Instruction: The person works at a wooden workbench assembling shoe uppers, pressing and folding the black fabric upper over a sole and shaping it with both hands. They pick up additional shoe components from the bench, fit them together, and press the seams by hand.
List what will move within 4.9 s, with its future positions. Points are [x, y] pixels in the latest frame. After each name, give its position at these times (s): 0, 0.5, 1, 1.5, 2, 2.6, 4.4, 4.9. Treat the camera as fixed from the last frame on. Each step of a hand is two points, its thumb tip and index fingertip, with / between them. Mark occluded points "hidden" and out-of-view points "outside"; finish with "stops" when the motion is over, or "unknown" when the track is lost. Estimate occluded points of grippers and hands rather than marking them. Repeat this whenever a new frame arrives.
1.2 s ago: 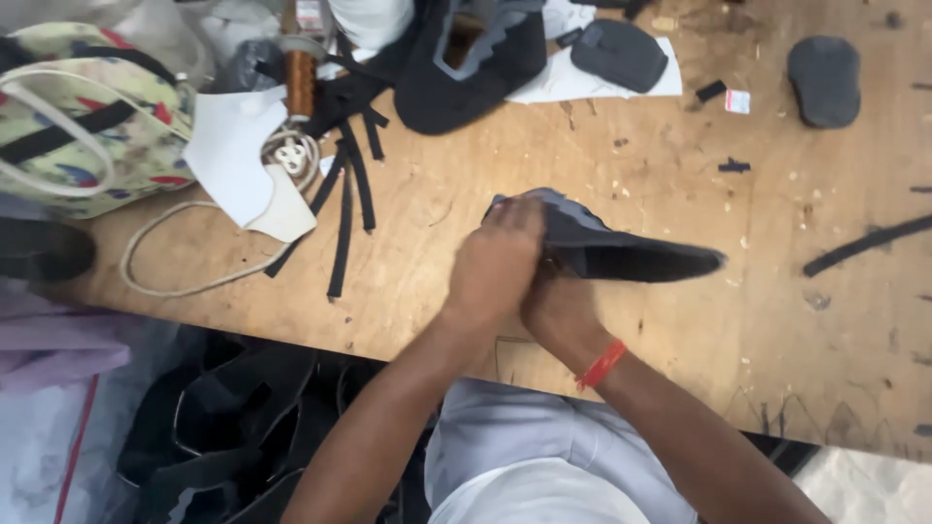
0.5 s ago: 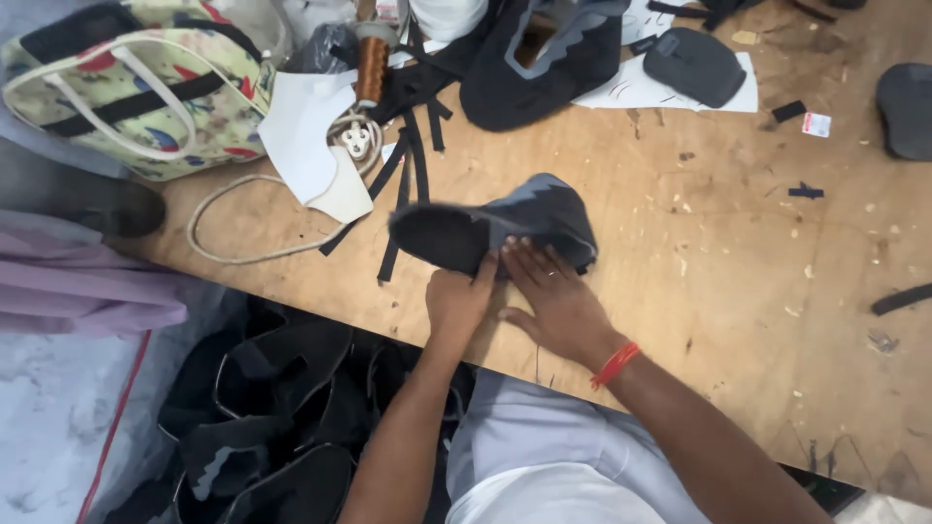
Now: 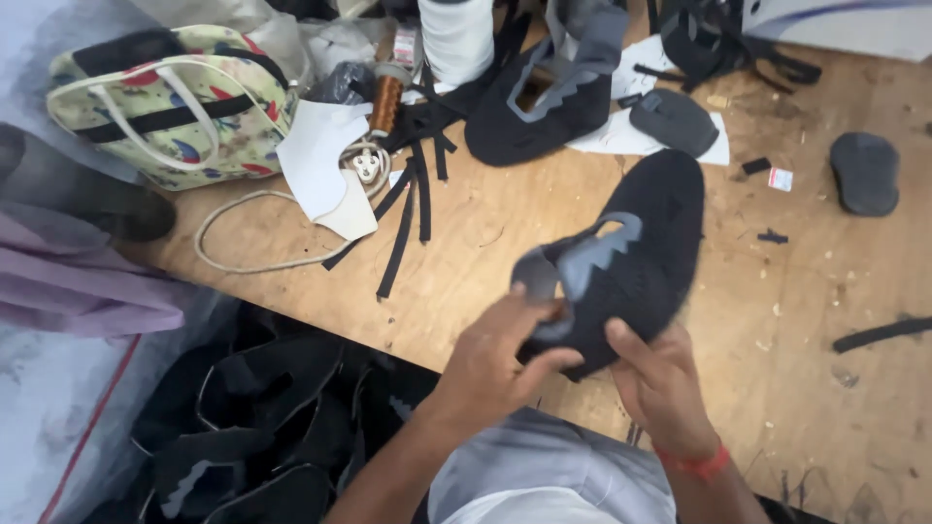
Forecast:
black shoe upper with grey trim: [619, 269] [710, 343] [716, 355] [727, 324] [730, 333] [820, 318] hidden hidden
left hand: [567, 352]/[537, 285] [664, 425]/[617, 392] [660, 429]/[630, 385] [672, 450]/[632, 439] [638, 390]/[626, 361] [732, 452]/[748, 431] unknown
right hand: [612, 327]/[599, 292] [730, 372]/[734, 325] [727, 375]/[702, 324] [756, 358]/[751, 313] [705, 362]/[685, 315] [845, 366]/[793, 346] unknown

